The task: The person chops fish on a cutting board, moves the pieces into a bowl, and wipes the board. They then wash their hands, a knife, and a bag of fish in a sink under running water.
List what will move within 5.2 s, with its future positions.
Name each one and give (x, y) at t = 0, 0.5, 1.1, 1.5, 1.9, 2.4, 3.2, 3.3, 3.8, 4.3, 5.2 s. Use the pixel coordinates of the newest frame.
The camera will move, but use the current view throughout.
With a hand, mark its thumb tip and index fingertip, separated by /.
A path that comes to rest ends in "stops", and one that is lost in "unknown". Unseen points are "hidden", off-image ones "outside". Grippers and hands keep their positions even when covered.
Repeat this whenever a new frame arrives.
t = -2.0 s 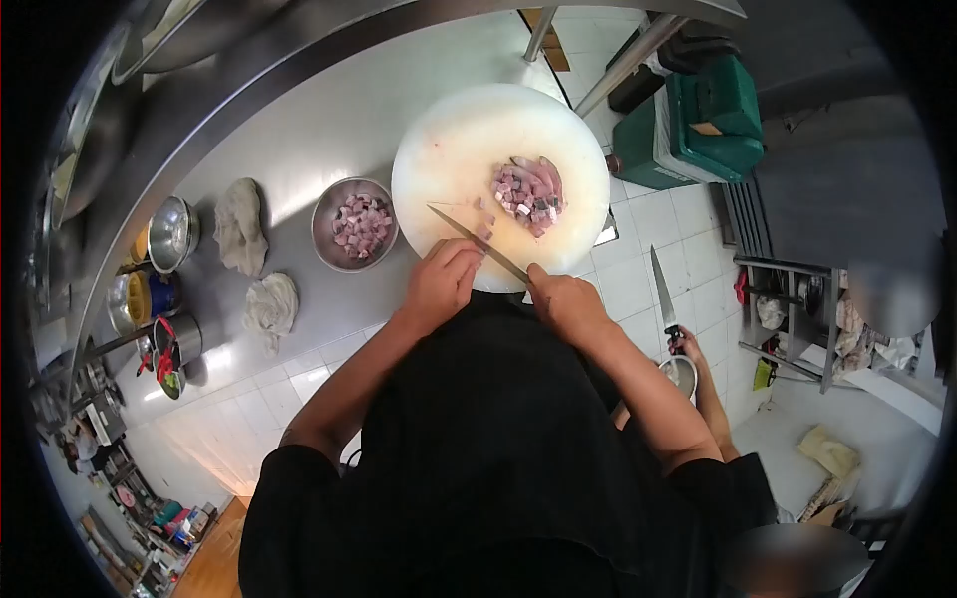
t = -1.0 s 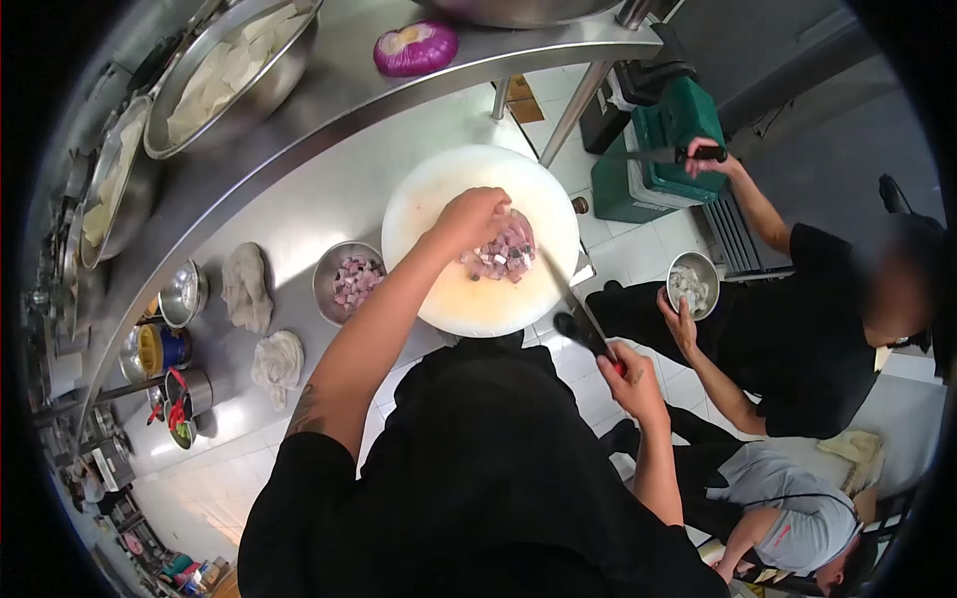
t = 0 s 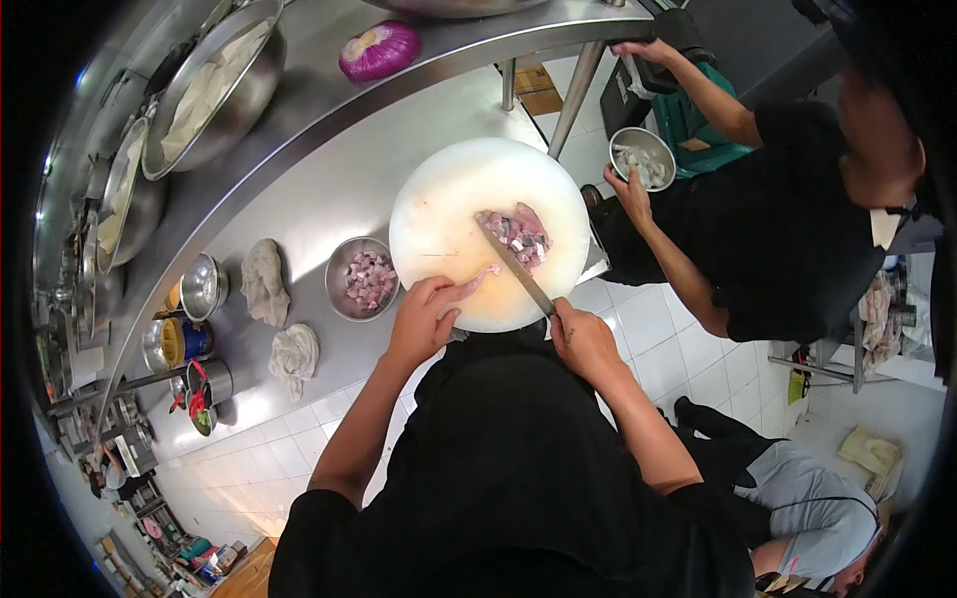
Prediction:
red-handled chef's knife: (526, 280) (527, 303) (508, 289) (525, 285) (525, 287) (524, 299) (522, 310) (522, 309) (529, 285) (524, 310) (498, 293)
left hand: (457, 308)/(461, 292) (480, 293)/(484, 281) (482, 289)/(486, 282) (473, 288)/(476, 278) (474, 290)/(474, 275) (475, 289)/(477, 281) (473, 298)/(475, 287) (475, 296)/(476, 287) (466, 294)/(467, 283) (476, 292)/(479, 285) (470, 296)/(471, 290)
right hand: (557, 320)/(562, 316) (559, 340)/(567, 337) (541, 329)/(545, 325) (553, 320)/(559, 316) (553, 327)/(559, 322) (556, 338)/(562, 335) (563, 347)/(563, 340) (564, 351)/(564, 344) (558, 316)/(565, 313) (560, 349)/(566, 342) (533, 327)/(536, 321)

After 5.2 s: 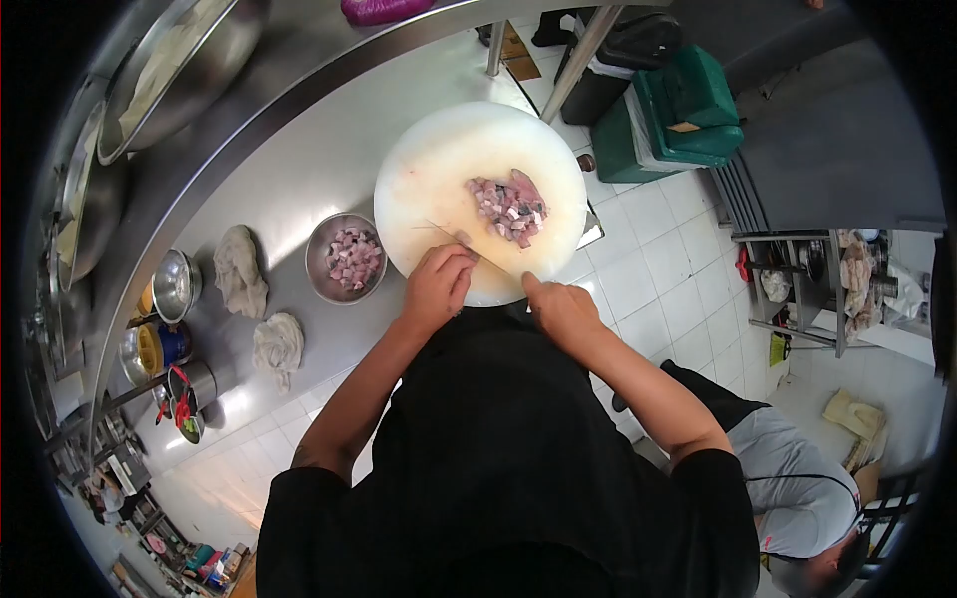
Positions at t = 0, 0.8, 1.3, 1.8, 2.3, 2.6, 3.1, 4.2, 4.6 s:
red-handled chef's knife: (496, 265) (517, 279) (525, 285) (513, 253) (560, 269) (590, 296) (512, 275) (529, 267) (501, 236)
raw fish strip: hidden hidden hidden hidden (536, 186) (538, 186) (530, 178) (491, 234) (489, 236)
left hand: (468, 269)/(469, 263) (466, 263)/(468, 257) (461, 266)/(462, 261) (461, 264)/(465, 258) (511, 258)/(518, 232) (514, 199)/(526, 179) (527, 185)/(528, 172) (486, 253)/(492, 244) (482, 252)/(488, 244)
right hand: (535, 298)/(538, 292) (554, 312)/(554, 306) (567, 318)/(568, 310) (549, 287)/(554, 278) (593, 311)/(595, 282) (628, 338)/(628, 320) (545, 305)/(548, 296) (563, 307)/(570, 305) (542, 280)/(543, 271)

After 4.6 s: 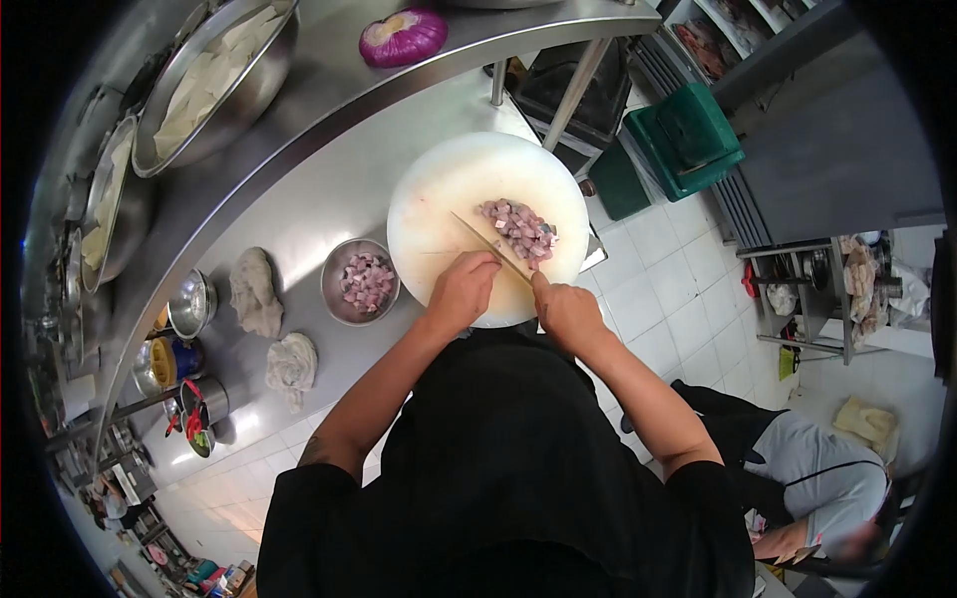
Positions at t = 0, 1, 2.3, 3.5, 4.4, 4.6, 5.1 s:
red-handled chef's knife: (508, 260) (536, 276) (504, 279) (504, 300) (543, 274) (550, 288) (551, 325)
raw fish strip: (496, 260) (490, 260) (482, 273) (471, 288) hidden hidden hidden
left hand: (491, 275)/(496, 268) (490, 269)/(493, 261) (480, 290)/(482, 281) (465, 303)/(468, 296) (492, 284)/(493, 270) (516, 287)/(525, 263) (516, 205)/(515, 199)
right hand: (547, 301)/(548, 293) (565, 312)/(571, 309) (548, 316)/(547, 307) (547, 329)/(547, 323) (574, 317)/(574, 289) (576, 328)/(577, 294) (588, 359)/(585, 342)

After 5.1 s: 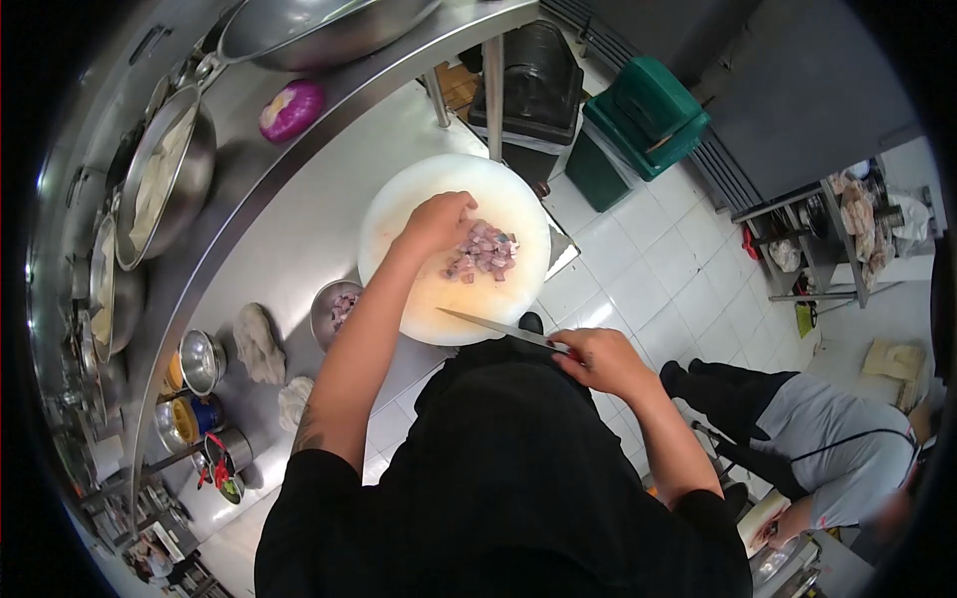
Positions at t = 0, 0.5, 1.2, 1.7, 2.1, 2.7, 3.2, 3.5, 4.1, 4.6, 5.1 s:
red-handled chef's knife: (517, 332) (485, 315) (499, 286) (500, 301) (470, 284) (463, 287) (456, 295) (486, 302) (469, 304) (451, 304) (455, 310)
raw fish strip: hidden (475, 228) (436, 258) (461, 286) (464, 287) (457, 295) (451, 301) (441, 296) (441, 302) (439, 308) (441, 317)
left hand: (468, 222)/(468, 215) (466, 233)/(474, 222) (437, 261)/(437, 254) (461, 306)/(463, 299) (459, 304)/(462, 296) (452, 312)/(456, 305) (446, 314)/(449, 306) (444, 313)/(443, 307) (443, 322)/(442, 314) (440, 327)/(439, 320) (439, 332)/(441, 326)
right hand: (560, 360)/(556, 342) (525, 341)/(524, 328) (531, 313)/(537, 308) (540, 330)/(542, 323) (516, 310)/(514, 304) (509, 311)/(505, 302) (502, 315)/(501, 308) (533, 329)/(532, 322) (519, 328)/(515, 320) (499, 328)/(496, 318) (501, 330)/(502, 323)

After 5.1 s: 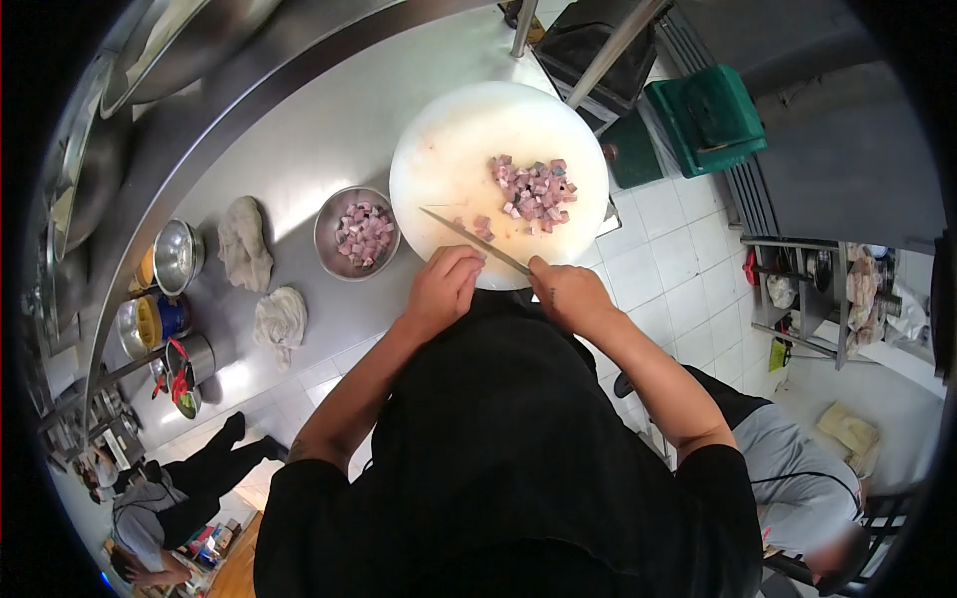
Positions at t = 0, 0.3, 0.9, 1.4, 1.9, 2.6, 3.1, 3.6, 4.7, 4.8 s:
red-handled chef's knife: (496, 251) (553, 243) (620, 250) (610, 266) (528, 274) (398, 283) (551, 304) (528, 281) (459, 279) (516, 308)
pile of diced fish: (534, 191) (534, 191) (523, 204) (532, 214) (536, 205) (364, 226) (529, 209) (532, 214) (370, 231) (353, 229)
left hand: (474, 272)/(478, 265) (487, 248)/(490, 242) (546, 230)/(555, 207) (552, 236)/(555, 193) (562, 232)/(557, 196) (358, 210)/(358, 212) (483, 238)/(501, 195) (518, 245)/(549, 194) (353, 237)/(353, 222) (389, 222)/(389, 208)
right hand: (542, 285)/(545, 279) (587, 293)/(588, 261) (626, 302)/(628, 286) (612, 287)/(605, 284) (516, 294)/(524, 293) (392, 316)/(407, 303) (555, 314)/(546, 326) (528, 292)/(522, 307) (461, 314)/(462, 321) (508, 333)/(505, 340)

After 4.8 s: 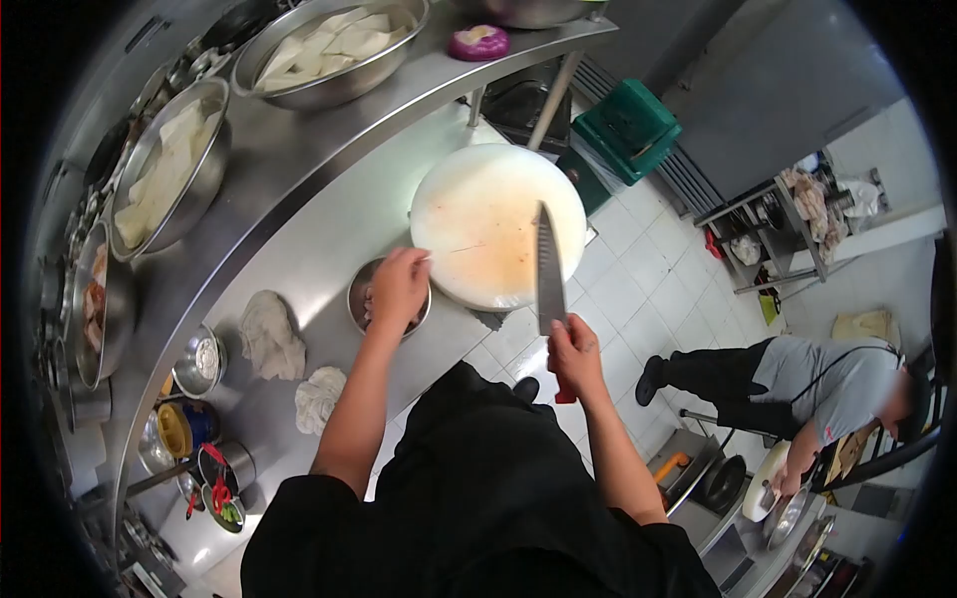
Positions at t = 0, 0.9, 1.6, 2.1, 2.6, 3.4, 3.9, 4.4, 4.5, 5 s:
red-handled chef's knife: (552, 300) (614, 367) (610, 375) (622, 440) (632, 530) (651, 597) outside outside outside outside
left hand: (428, 265)/(425, 255) (485, 219)/(487, 212) (446, 278)/(446, 258) (483, 319)/(493, 302) (637, 461)/(651, 456) (561, 451)/(558, 439) (717, 577)/(716, 574) (717, 587)/(715, 586) (715, 583)/(713, 581) (714, 575)/(713, 577)
right hand: (553, 322)/(551, 331) (611, 387)/(605, 396) (606, 392)/(598, 398) (616, 450)/(607, 453) (625, 539)/(617, 541) outside outside outside outside outside

